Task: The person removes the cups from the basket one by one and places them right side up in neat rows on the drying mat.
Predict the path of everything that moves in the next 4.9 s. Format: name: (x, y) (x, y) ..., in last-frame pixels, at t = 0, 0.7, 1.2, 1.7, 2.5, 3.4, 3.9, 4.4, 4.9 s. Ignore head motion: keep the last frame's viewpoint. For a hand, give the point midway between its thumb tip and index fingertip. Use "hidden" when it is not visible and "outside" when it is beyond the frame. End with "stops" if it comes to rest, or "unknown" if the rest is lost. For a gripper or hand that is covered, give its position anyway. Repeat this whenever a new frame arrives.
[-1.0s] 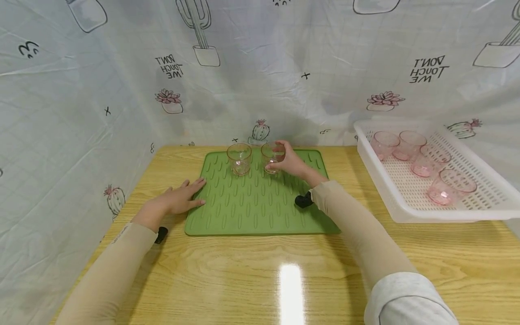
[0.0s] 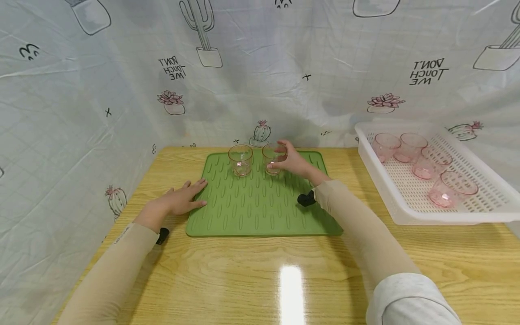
right hand: (271, 152) (275, 150) (283, 146) (295, 134) (329, 114) (375, 115) (404, 115) (421, 123) (432, 137)

